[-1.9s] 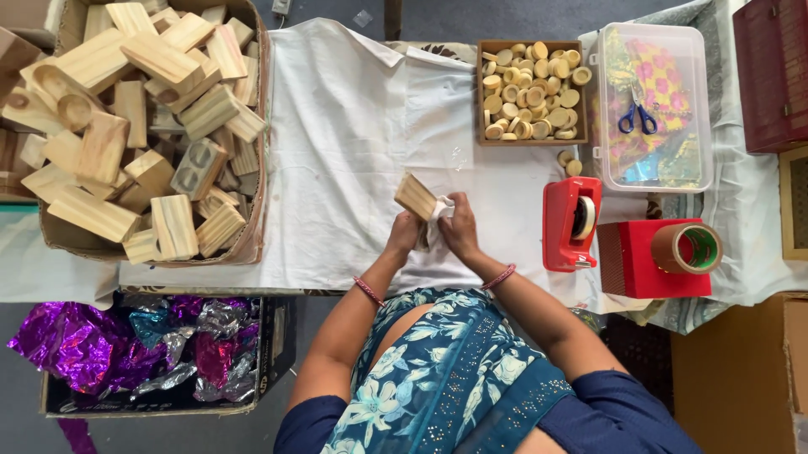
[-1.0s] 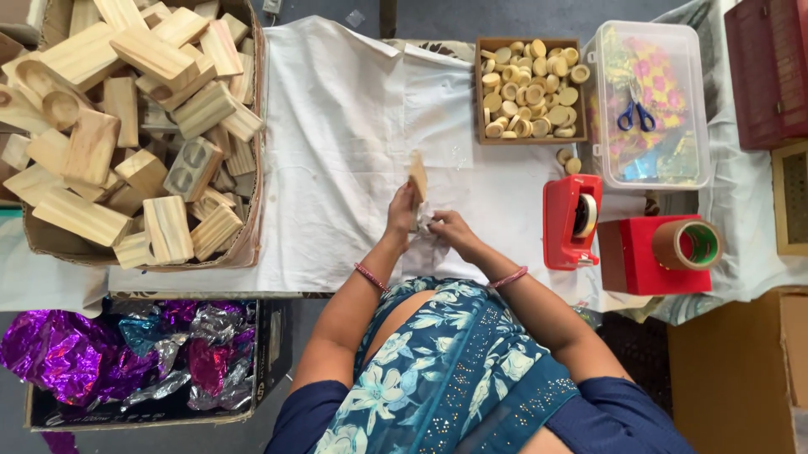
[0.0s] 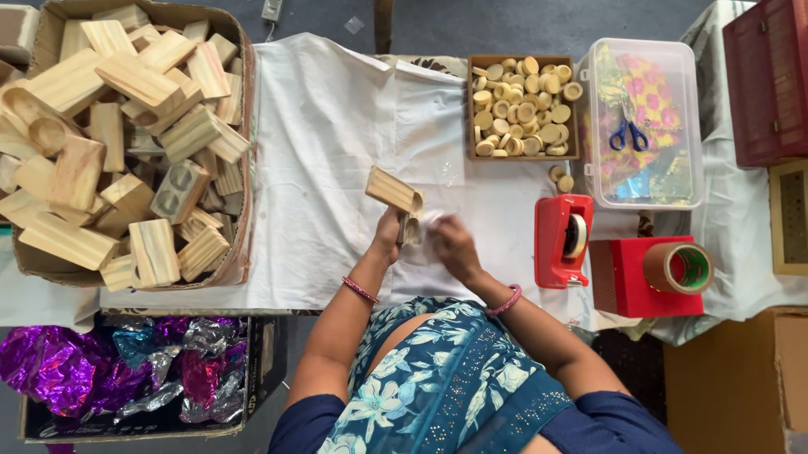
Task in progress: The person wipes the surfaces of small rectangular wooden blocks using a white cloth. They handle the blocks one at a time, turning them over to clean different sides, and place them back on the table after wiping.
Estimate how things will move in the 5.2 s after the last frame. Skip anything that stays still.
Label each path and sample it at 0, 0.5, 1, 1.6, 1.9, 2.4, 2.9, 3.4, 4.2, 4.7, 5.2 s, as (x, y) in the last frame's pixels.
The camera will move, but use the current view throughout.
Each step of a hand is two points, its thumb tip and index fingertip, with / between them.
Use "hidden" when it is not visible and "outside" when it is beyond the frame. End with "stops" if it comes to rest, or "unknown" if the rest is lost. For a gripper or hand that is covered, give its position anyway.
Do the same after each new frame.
wooden box with swivel lid: (403, 204) (425, 210) (408, 200) (407, 198) (410, 205) (405, 196) (412, 202) (426, 204) (430, 213) stops
white wiping cloth: (433, 231) (444, 233) (432, 227) (429, 246) (433, 215) (438, 224) (433, 236) (438, 229) (455, 203) (457, 195) (460, 201)
left hand: (400, 197)/(414, 199) (424, 204)/(435, 199) (406, 198)/(420, 196) (402, 196)/(411, 188) (410, 204)/(420, 199) (404, 198)/(417, 192) (408, 199)/(420, 190) (420, 204)/(428, 195) (436, 221)/(448, 226) (443, 231)/(451, 239) (437, 221)/(450, 228)
right hand: (435, 240)/(426, 226) (440, 228)/(436, 213) (426, 229)/(421, 213) (432, 233)/(424, 219) (437, 233)/(426, 211) (421, 249)/(420, 226) (430, 223)/(429, 211) (439, 230)/(434, 209) (430, 225)/(430, 199) (428, 221)/(431, 188) (430, 223)/(426, 198)

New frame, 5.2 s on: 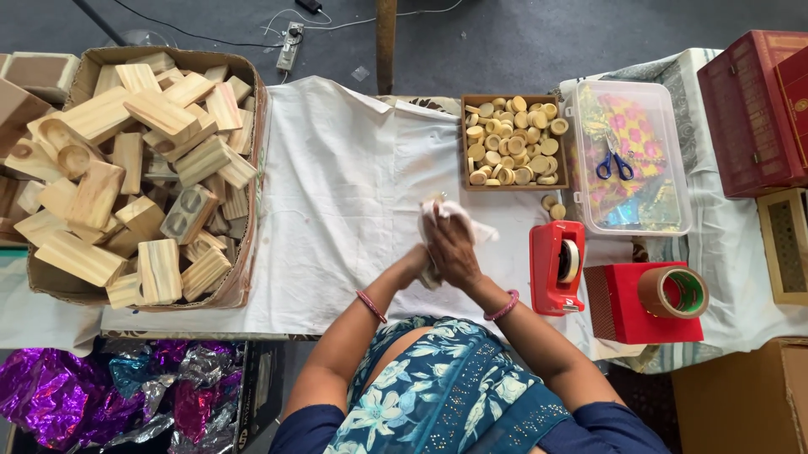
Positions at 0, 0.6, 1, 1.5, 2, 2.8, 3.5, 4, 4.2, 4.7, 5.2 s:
wooden box with swivel lid: (431, 242) (425, 221) (419, 215) (425, 224) (430, 239) (412, 229) (416, 234) (423, 233) (416, 232) (447, 226) (441, 223)
white wiping cloth: (457, 222) (445, 232) (452, 212) (435, 241) (433, 277) (421, 265) (434, 275) (429, 275) (437, 273) (455, 252) (457, 235)
left hand: (437, 246)/(450, 253) (424, 231)/(436, 232) (428, 233)/(442, 239) (417, 229)/(422, 224) (418, 235)/(425, 231) (400, 223)/(412, 225) (415, 230)/(428, 232) (412, 224)/(423, 228) (411, 222)/(424, 218) (434, 235)/(425, 224) (405, 207)/(430, 198)
right hand: (429, 243)/(425, 220) (450, 209)/(443, 210) (426, 231)/(432, 201) (438, 237)/(432, 227) (432, 267)/(424, 245) (422, 274)/(417, 256) (438, 263)/(431, 254) (430, 275)/(425, 258) (442, 253)/(434, 247) (447, 236)/(454, 224) (417, 281)/(424, 234)

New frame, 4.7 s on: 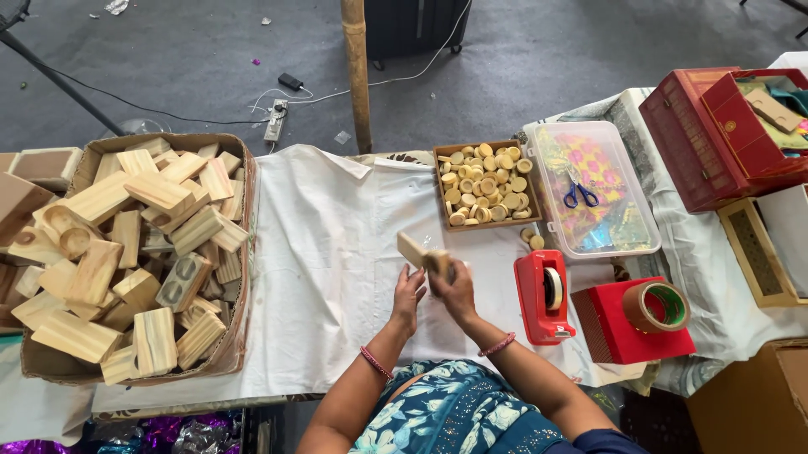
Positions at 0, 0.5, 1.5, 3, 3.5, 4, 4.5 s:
wooden box with swivel lid: (427, 259) (416, 255) (392, 246) (390, 250) (376, 243) stops
white wiping cloth: (444, 288) (442, 270) (432, 265) (457, 295) (466, 298) (466, 298) (484, 304)
left hand: (421, 272)/(412, 263) (390, 248)/(413, 238) (390, 245)/(399, 237) (357, 250)/(388, 243) (395, 257)/(379, 253) (387, 256)/(363, 248) (430, 265)/(431, 259)
right hand: (433, 272)/(439, 260) (408, 317)/(410, 271) (413, 300)/(411, 277) (460, 305)/(446, 286) (492, 198)/(487, 182) (484, 191)/(483, 184) (460, 282)/(465, 261)

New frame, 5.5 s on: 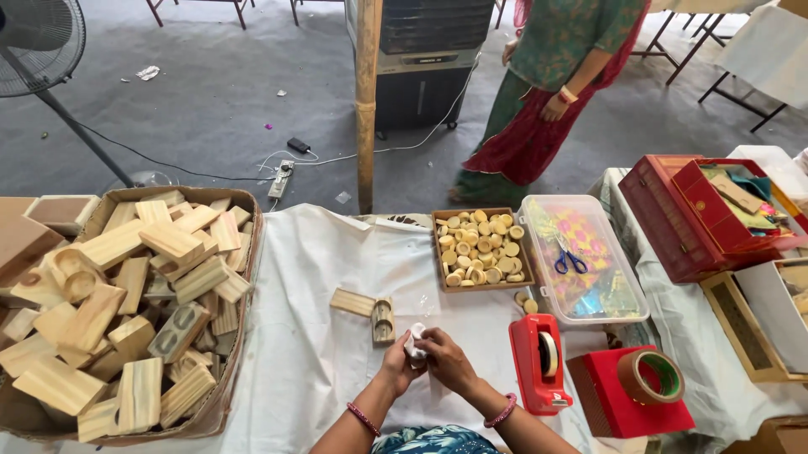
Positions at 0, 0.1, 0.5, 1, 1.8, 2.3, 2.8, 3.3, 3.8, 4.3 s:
white wiping cloth: (415, 342) (419, 336) (427, 337) (433, 359) (434, 368) (431, 374) (430, 375) (436, 373) (434, 370) (433, 353)
small round wooden cap: (415, 354) (416, 350) (417, 350) (424, 348) (434, 336) (430, 349) (426, 341) stops
left hand: (408, 333)/(420, 337) (409, 330)/(422, 335) (417, 329)/(423, 332) (423, 335)/(426, 342) (432, 337)/(432, 331) (432, 349)/(430, 341) (430, 342)/(426, 335) (432, 344)/(428, 335) (431, 345)/(427, 337) (424, 335)/(427, 336)
right hand: (428, 356)/(416, 342) (425, 352)/(418, 339) (426, 343)/(425, 333) (433, 353)/(430, 343) (436, 346)/(434, 341) (434, 357)/(429, 352) (434, 357)/(431, 348) (436, 348)/(433, 340) (432, 353)/(430, 349) (434, 350)/(433, 341)

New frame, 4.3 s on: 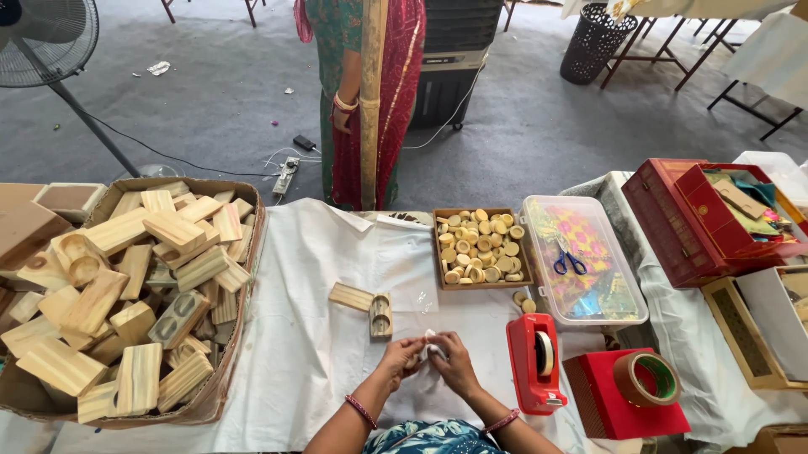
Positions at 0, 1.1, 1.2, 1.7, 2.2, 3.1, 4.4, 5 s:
small round wooden cap: (424, 346) (427, 349) (426, 345) (422, 348) (424, 346) (419, 344) (415, 345) (412, 332)
small round wooden cap: hidden hidden hidden (414, 366) (413, 368) hidden (406, 362) (402, 351)
right hand: (431, 353)/(430, 344) (434, 355)/(435, 343) (432, 350)/(435, 340) (427, 357)/(427, 343) (430, 354)/(434, 338) (423, 347)/(425, 340) (423, 350)/(425, 338) (417, 341)/(418, 328)

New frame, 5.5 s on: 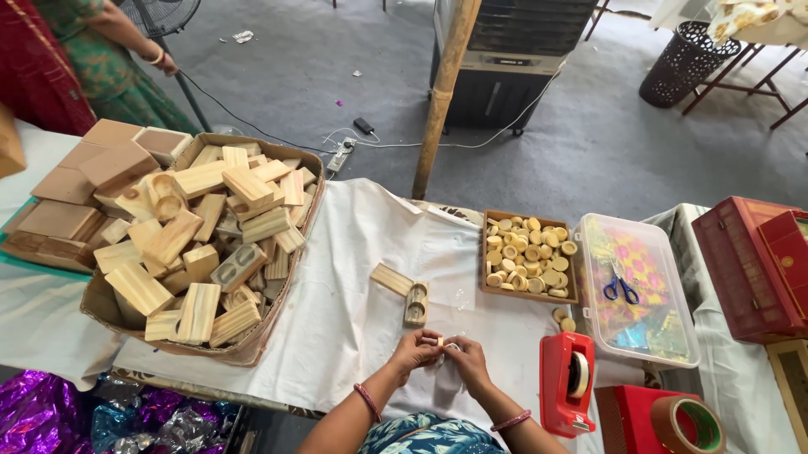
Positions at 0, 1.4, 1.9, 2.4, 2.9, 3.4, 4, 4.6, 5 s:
white wiping cloth: (448, 363) (437, 357) (444, 352) (442, 347) (443, 344) (445, 349) (469, 341) (436, 343) (434, 353)
small round wooden cap: hidden hidden hidden hidden hidden hidden (428, 317) (422, 349) (426, 351)
left hand: (441, 343)/(440, 340) (435, 336)/(440, 342) (441, 341)/(441, 335) (436, 336)/(445, 333) (435, 339)/(433, 343) (436, 329)/(440, 329) (424, 313)/(428, 303) (423, 332)/(430, 335) (426, 334)/(433, 331)
right hand: (445, 347)/(444, 345) (444, 347)/(439, 335) (453, 347)/(449, 338) (436, 351)/(437, 331) (439, 348)/(444, 336) (446, 339)/(448, 332) (457, 357)/(453, 347) (433, 358)/(436, 346) (443, 360)/(437, 352)

